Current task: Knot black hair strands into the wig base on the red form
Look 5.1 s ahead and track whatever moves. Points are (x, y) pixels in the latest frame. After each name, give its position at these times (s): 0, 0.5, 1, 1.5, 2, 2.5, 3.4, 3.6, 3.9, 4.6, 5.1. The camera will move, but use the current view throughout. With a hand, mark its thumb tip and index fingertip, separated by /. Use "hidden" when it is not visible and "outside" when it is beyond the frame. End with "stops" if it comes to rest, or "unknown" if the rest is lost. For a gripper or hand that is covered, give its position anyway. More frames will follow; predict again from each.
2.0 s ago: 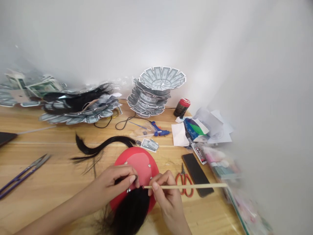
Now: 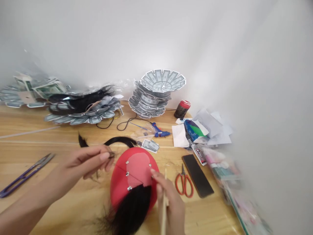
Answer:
wooden-handled hair hook: (164, 204) (128, 205) (194, 203) (170, 204) (167, 205) (168, 204) (189, 188) (186, 183) (183, 181) (183, 179) (182, 178)
right hand: (159, 183)/(151, 174) (120, 214)/(114, 213) (191, 204)/(180, 183) (152, 190)/(153, 193) (151, 189)/(151, 193) (150, 189)/(150, 194) (153, 181)/(152, 188) (153, 179)/(153, 186) (153, 177)/(153, 184) stops

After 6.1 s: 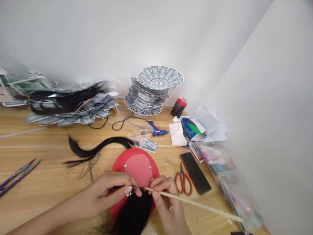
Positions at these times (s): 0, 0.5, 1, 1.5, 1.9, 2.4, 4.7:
wooden-handled hair hook: (194, 204) (193, 199) (188, 193) (186, 191) (186, 190) (186, 189) (195, 178)
thin black hair strand: (136, 188) (136, 186) (134, 183) (137, 177) (139, 179) (140, 177) hidden
left hand: (134, 186)/(139, 197) (133, 185)/(139, 194) (131, 180)/(138, 189) (135, 174)/(140, 185) (139, 175)/(141, 190) (139, 175)/(140, 189) unknown
right hand: (155, 191)/(153, 193) (157, 191)/(155, 194) (155, 187)/(153, 192) (154, 185)/(154, 189) (154, 185)/(154, 189) (154, 186)/(154, 189) (162, 171)/(162, 181)

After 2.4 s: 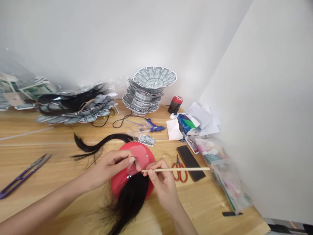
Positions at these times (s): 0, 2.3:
wooden-handled hair hook: (176, 170) (184, 160)
right hand: (149, 168)/(150, 172) (156, 156)/(157, 165)

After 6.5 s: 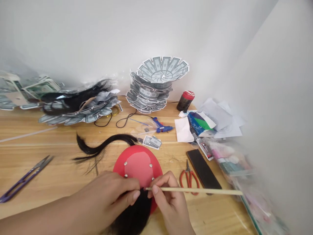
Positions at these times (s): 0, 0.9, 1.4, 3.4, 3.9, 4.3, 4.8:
wooden-handled hair hook: (194, 191) (188, 180) (184, 179) (188, 190) stops
left hand: (135, 189)/(132, 207) (128, 197)/(131, 204) (117, 197)/(120, 216) (118, 202)/(142, 204) (123, 218)/(135, 224) unknown
right hand: (154, 182)/(153, 191) (157, 179)/(154, 184) (158, 178)/(155, 183) (155, 185)/(154, 191) (156, 185)/(156, 190) (155, 186)/(155, 191) (154, 185)/(153, 190)

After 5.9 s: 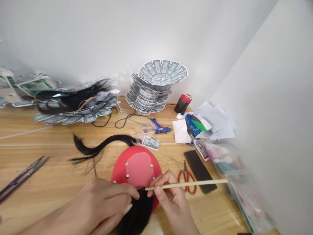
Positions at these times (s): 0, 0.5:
left hand: (133, 211)/(140, 200) (131, 198)/(140, 204)

